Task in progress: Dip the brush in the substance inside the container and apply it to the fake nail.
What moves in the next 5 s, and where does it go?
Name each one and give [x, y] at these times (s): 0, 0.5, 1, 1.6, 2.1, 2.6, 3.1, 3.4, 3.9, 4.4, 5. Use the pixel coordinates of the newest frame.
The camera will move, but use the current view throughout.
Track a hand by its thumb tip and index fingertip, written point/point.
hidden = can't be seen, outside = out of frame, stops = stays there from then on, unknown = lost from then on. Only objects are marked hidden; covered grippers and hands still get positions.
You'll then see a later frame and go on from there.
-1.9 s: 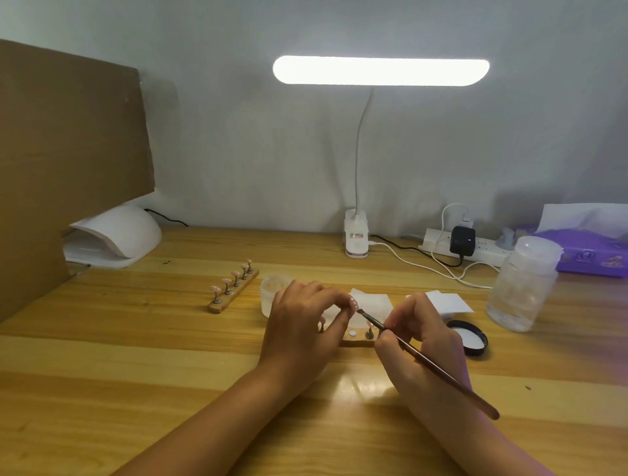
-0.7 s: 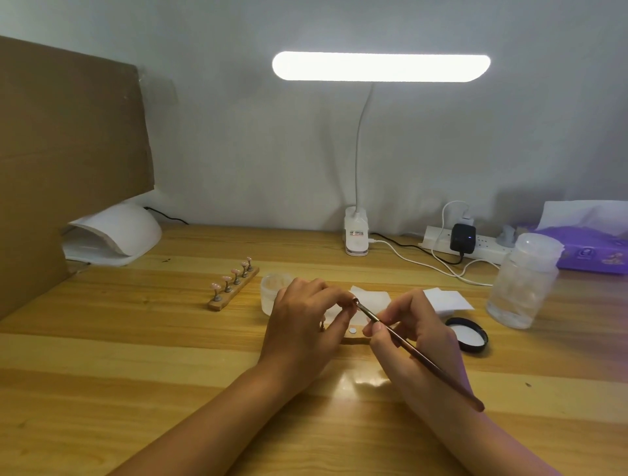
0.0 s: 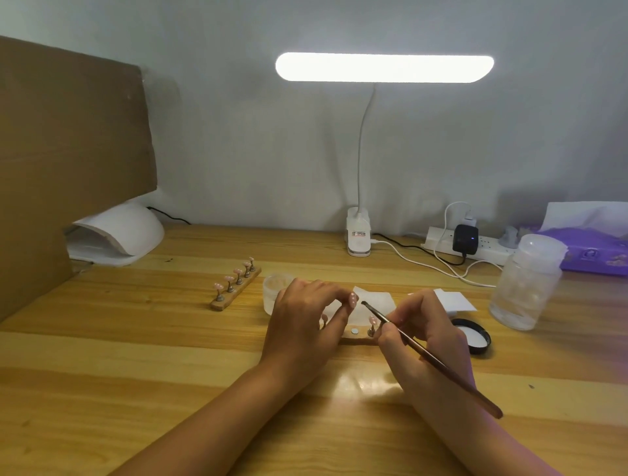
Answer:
brown nail brush: [432, 359] [422, 356] [423, 359] [421, 359] [422, 365] [433, 358] [429, 357] [428, 357] [433, 350] [423, 346] [427, 330]
small clear gel jar: [274, 291] [274, 291] [274, 291] [274, 291] [274, 291] [274, 291] [274, 291] [274, 291] [281, 290] [310, 284] [346, 302]
pink fake nail on metal peg: [352, 300] [355, 302] [355, 303] [355, 304] [356, 303] [355, 312] [357, 320] [354, 323] [354, 323] [354, 323] hidden
left hand: [351, 303]/[352, 300] [351, 309]/[353, 302] [352, 309]/[355, 304] [353, 309]/[356, 305] [354, 310]/[357, 306] [357, 312]/[357, 310] [360, 322]/[359, 316] [367, 324]/[359, 303] [297, 296]/[264, 266] [329, 298]/[299, 254] [361, 323]/[340, 269]
right hand: [378, 325]/[391, 322] [372, 322]/[385, 319] [373, 326]/[384, 326] [372, 327]/[384, 322] [374, 333]/[386, 328] [383, 320]/[395, 320] [380, 320]/[390, 322] [380, 321]/[390, 321] [385, 314]/[395, 311] [384, 310]/[392, 299] [387, 317]/[394, 309]

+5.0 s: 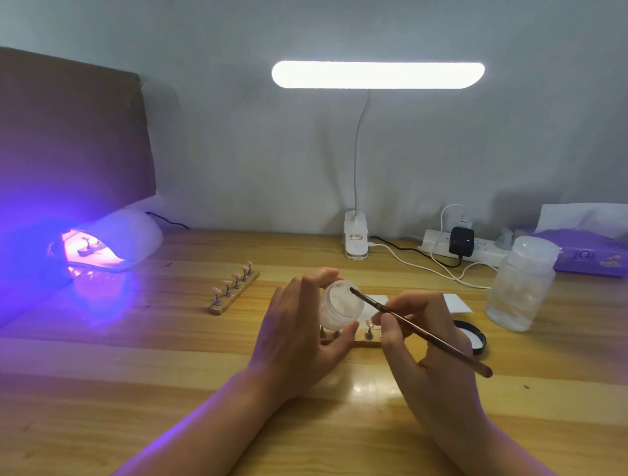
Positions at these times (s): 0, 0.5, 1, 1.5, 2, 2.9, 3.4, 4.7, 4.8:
brown nail brush: [421, 332] [405, 330] [404, 330] [406, 332] [408, 333] [410, 334] [403, 333] [423, 343] [415, 345]
small clear gel jar: [341, 305] [354, 313] [355, 314] [357, 316] [359, 318] [354, 313] [357, 316] [293, 295] [293, 294]
left hand: [358, 326]/[336, 273] [373, 334]/[354, 280] [375, 336]/[357, 281] [375, 338]/[358, 283] [377, 340]/[362, 285] [374, 335]/[353, 282] [375, 337]/[359, 283] [305, 295]/[276, 274] [306, 296]/[279, 277]
right hand: [382, 320]/[389, 311] [376, 323]/[375, 315] [377, 324]/[377, 317] [377, 325]/[375, 320] [379, 323]/[375, 319] [379, 324]/[377, 320] [377, 326]/[372, 321] [387, 308]/[386, 308] [376, 314]/[380, 310]

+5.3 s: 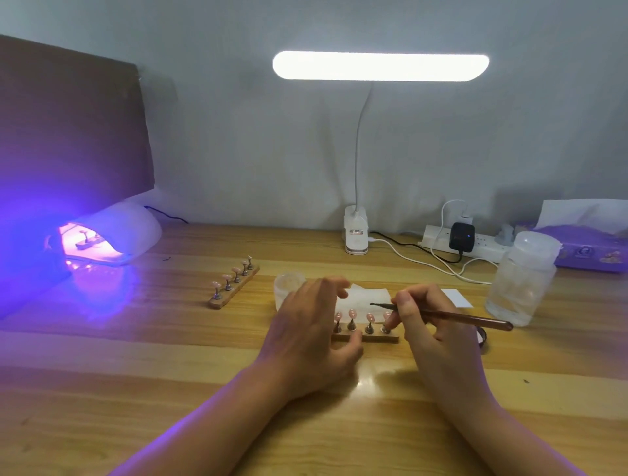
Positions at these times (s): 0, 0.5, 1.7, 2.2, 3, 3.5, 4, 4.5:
brown nail brush: [442, 315] [442, 316] [444, 318] [438, 324] [433, 329] [427, 358] [414, 371] [418, 366]
pink fake nail on metal peg: [369, 324] [369, 324] [369, 324] [369, 324] [361, 322] [354, 303] stops
left hand: [360, 329]/[348, 286] [360, 333]/[354, 293] [352, 337]/[351, 306] [362, 328]/[354, 301] [359, 320]/[361, 318] [348, 308]/[353, 303] [350, 305]/[354, 302] [355, 305]/[355, 303]
right hand: [401, 294]/[394, 305] [402, 297]/[395, 312] [402, 298]/[397, 317] [396, 297]/[391, 307] [393, 295]/[387, 306] [382, 318]/[388, 306] [373, 331]/[374, 322] [377, 332]/[380, 327]

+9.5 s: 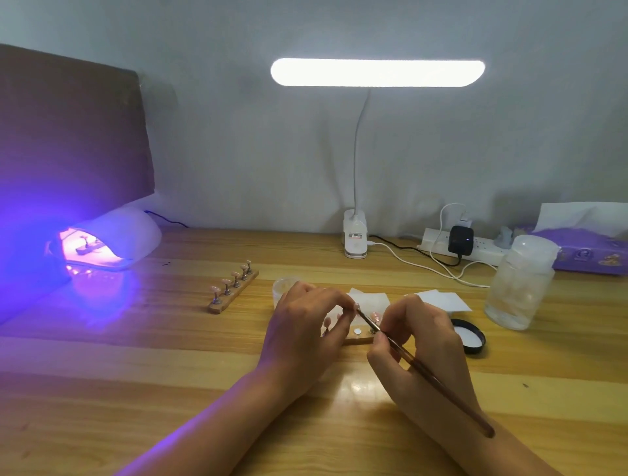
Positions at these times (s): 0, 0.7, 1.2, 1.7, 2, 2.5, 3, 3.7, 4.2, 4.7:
brown nail brush: [424, 371] [418, 363] [397, 348] [403, 343] [400, 344] [399, 346] [398, 344] [410, 329] [413, 347] [397, 340]
small clear gel jar: [282, 290] [282, 290] [282, 290] [282, 290] [282, 290] [282, 290] [282, 290] [292, 294] [342, 301] [354, 314]
pink fake nail on metal peg: [353, 308] [356, 308] [361, 316] [369, 319] [368, 324] [367, 328] [362, 325] stops
left hand: [348, 314]/[353, 310] [350, 313]/[352, 310] [359, 322]/[360, 306] [364, 335]/[352, 291] [362, 336]/[352, 300] [366, 336]/[360, 304] [362, 334]/[355, 303] [305, 303]/[276, 282] [355, 321]/[337, 276] [366, 337]/[353, 288]
right hand: [375, 339]/[380, 332] [380, 320]/[382, 315] [364, 335]/[366, 302] [368, 330]/[377, 299] [367, 330]/[374, 302] [370, 334]/[371, 304] [370, 334]/[370, 306] [388, 310]/[391, 298] [384, 329]/[384, 316] [372, 329]/[375, 330]

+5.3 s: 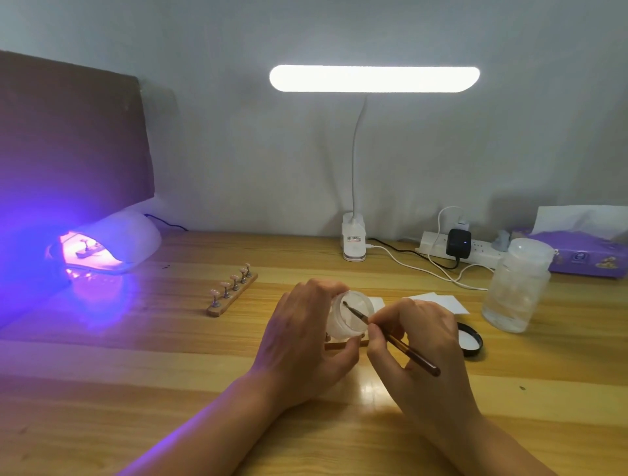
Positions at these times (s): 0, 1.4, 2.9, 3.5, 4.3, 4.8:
brown nail brush: [391, 339] [438, 335] [447, 331] stops
small clear gel jar: [349, 315] [287, 295] stops
left hand: [362, 337]/[348, 288] [301, 302]/[268, 275] [347, 333]/[347, 306] [346, 336]/[347, 307] [346, 337]/[347, 313] [346, 338]/[347, 314]
right hand: [369, 330]/[371, 330] [400, 309]/[393, 299] [392, 317]/[392, 314] [385, 322]/[388, 319] [391, 321]/[392, 328] [391, 321]/[390, 321]

